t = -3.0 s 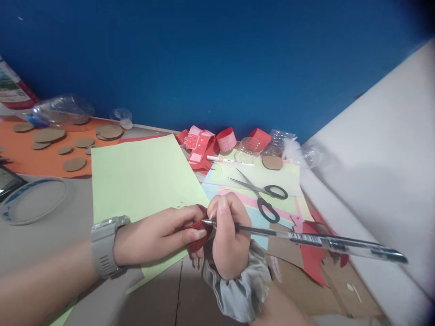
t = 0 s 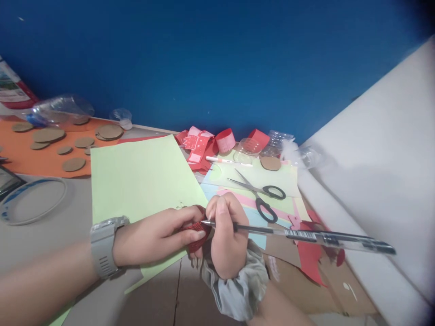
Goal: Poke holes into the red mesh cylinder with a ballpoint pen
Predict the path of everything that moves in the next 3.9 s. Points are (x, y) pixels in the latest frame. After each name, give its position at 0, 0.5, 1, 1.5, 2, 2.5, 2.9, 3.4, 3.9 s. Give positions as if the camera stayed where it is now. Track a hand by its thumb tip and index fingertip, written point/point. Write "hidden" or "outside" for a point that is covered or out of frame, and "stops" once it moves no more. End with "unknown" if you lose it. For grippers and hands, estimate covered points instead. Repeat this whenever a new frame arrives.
black ballpoint pen: (298, 235) (294, 236) (292, 230) (288, 228) stops
left hand: (205, 230)/(196, 241) (206, 221)/(194, 238) (198, 216)/(194, 237) stops
right hand: (222, 194)/(215, 224) (236, 196)/(219, 221) (224, 194)/(217, 220) (218, 195)/(217, 219) stops

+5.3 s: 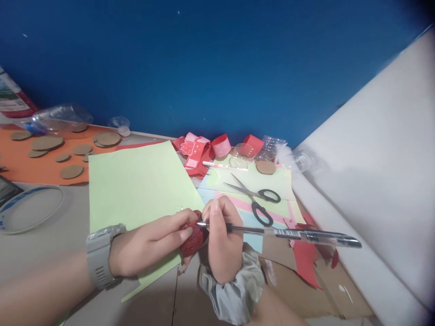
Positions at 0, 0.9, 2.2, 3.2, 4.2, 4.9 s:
black ballpoint pen: (281, 233) (279, 230) (281, 233) (274, 227) stops
left hand: (196, 225)/(197, 242) (197, 226)/(198, 243) (193, 224)/(187, 244) (194, 223)/(195, 242) stops

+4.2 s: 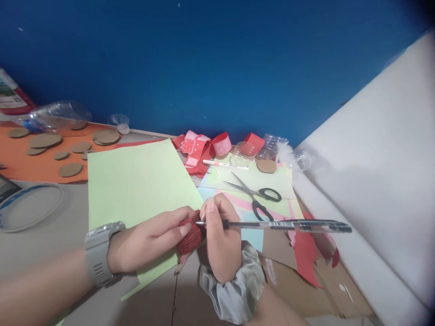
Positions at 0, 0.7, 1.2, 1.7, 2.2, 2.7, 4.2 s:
left hand: (194, 222)/(197, 240) (193, 222)/(194, 242) (194, 224)/(192, 242) (196, 230)/(185, 249) (198, 230)/(187, 248) stops

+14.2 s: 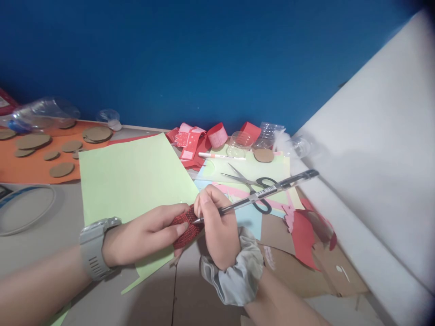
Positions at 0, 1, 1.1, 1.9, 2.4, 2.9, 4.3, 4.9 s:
left hand: (192, 223)/(182, 243) (193, 223)/(182, 242) (193, 222)/(182, 242) (191, 234)/(183, 245) stops

